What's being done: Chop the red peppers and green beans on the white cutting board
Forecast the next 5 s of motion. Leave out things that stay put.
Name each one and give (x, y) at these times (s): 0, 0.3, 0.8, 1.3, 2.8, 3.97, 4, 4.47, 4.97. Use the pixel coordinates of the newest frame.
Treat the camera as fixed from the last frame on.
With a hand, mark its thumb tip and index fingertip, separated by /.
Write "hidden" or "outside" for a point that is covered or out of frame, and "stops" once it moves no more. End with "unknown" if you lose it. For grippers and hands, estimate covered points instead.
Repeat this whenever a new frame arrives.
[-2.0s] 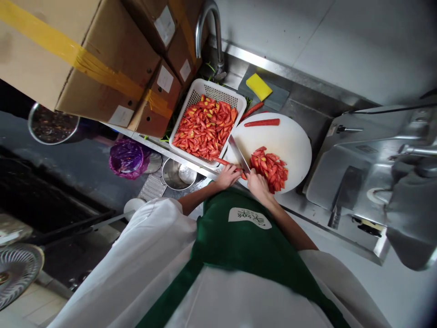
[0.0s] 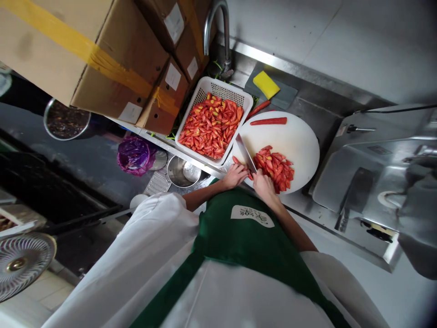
long red pepper strip: (241, 167) (245, 170) (241, 169) (249, 173) stops
right hand: (256, 175)/(258, 174) (262, 179)/(265, 178) (255, 180)/(257, 179) (262, 181)/(264, 180) (257, 178)/(259, 175) (258, 181)/(260, 181) stops

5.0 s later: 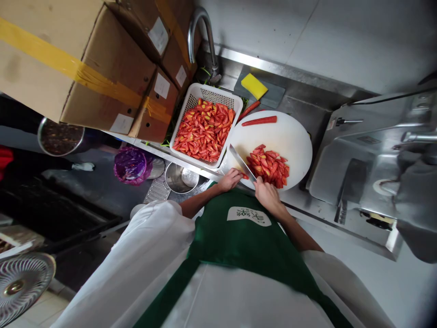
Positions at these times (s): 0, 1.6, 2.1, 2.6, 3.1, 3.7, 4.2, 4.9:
steel cleaver: (242, 163) (294, 183) (282, 182) (279, 178) (269, 183) (263, 171) (278, 163) (297, 154)
pile of chopped red pepper pieces: (269, 166) (274, 165) (272, 157) (267, 152) (266, 152) (264, 149) stops
left hand: (241, 180)/(246, 177) (274, 181)/(273, 163) (285, 177)/(283, 161) (274, 175)/(271, 157) (276, 175)/(275, 163) (267, 167)/(267, 155) (205, 127)/(204, 122) (249, 152)/(245, 138)
right hand: (255, 183)/(258, 182) (289, 197)/(287, 202) (275, 185)/(274, 188) (275, 187)/(275, 192) (264, 186)/(266, 191) (251, 178)/(254, 185) unknown

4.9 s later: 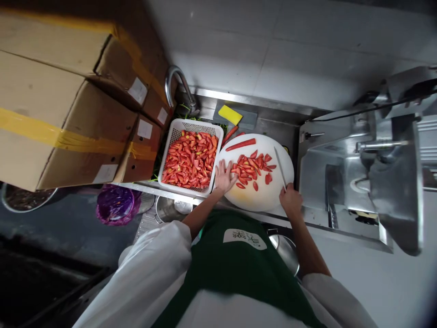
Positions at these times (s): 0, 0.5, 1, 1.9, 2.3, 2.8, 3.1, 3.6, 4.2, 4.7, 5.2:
steel cleaver: (281, 169) (261, 175) (275, 183) (272, 176) (216, 169) (291, 185) (283, 178) (271, 167) (248, 170) (206, 163) (272, 181)
pile of chopped red pepper pieces: (251, 169) (250, 173) (251, 170) (258, 171) (245, 167) (250, 169) (260, 170) (264, 168) (247, 169) (194, 154) hidden
left hand: (237, 175)/(232, 162) (253, 191)/(248, 171) (267, 188)/(261, 173) (275, 187)/(278, 179) (207, 155)/(203, 149) (251, 165)/(250, 153) (257, 185)/(264, 170) (269, 182)/(268, 162) (255, 177)/(250, 164) (198, 153)/(193, 150) (236, 164)/(236, 163)
right hand: (284, 189)/(288, 189) (268, 194)/(268, 196) (271, 202)/(274, 205) (262, 200)/(267, 206) (219, 182)/(226, 184) (285, 203)/(290, 209) unknown

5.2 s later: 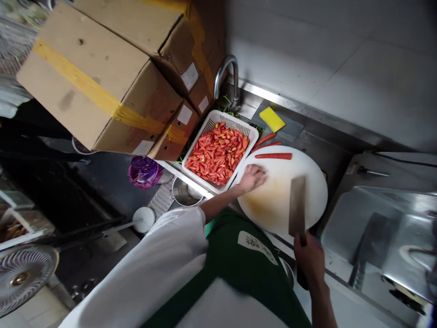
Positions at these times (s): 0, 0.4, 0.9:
left hand: (261, 175)/(262, 173) (230, 158)/(232, 159) (283, 159)/(282, 156)
right hand: (296, 236)/(296, 242) (288, 233)/(290, 240) (289, 232)/(287, 234)

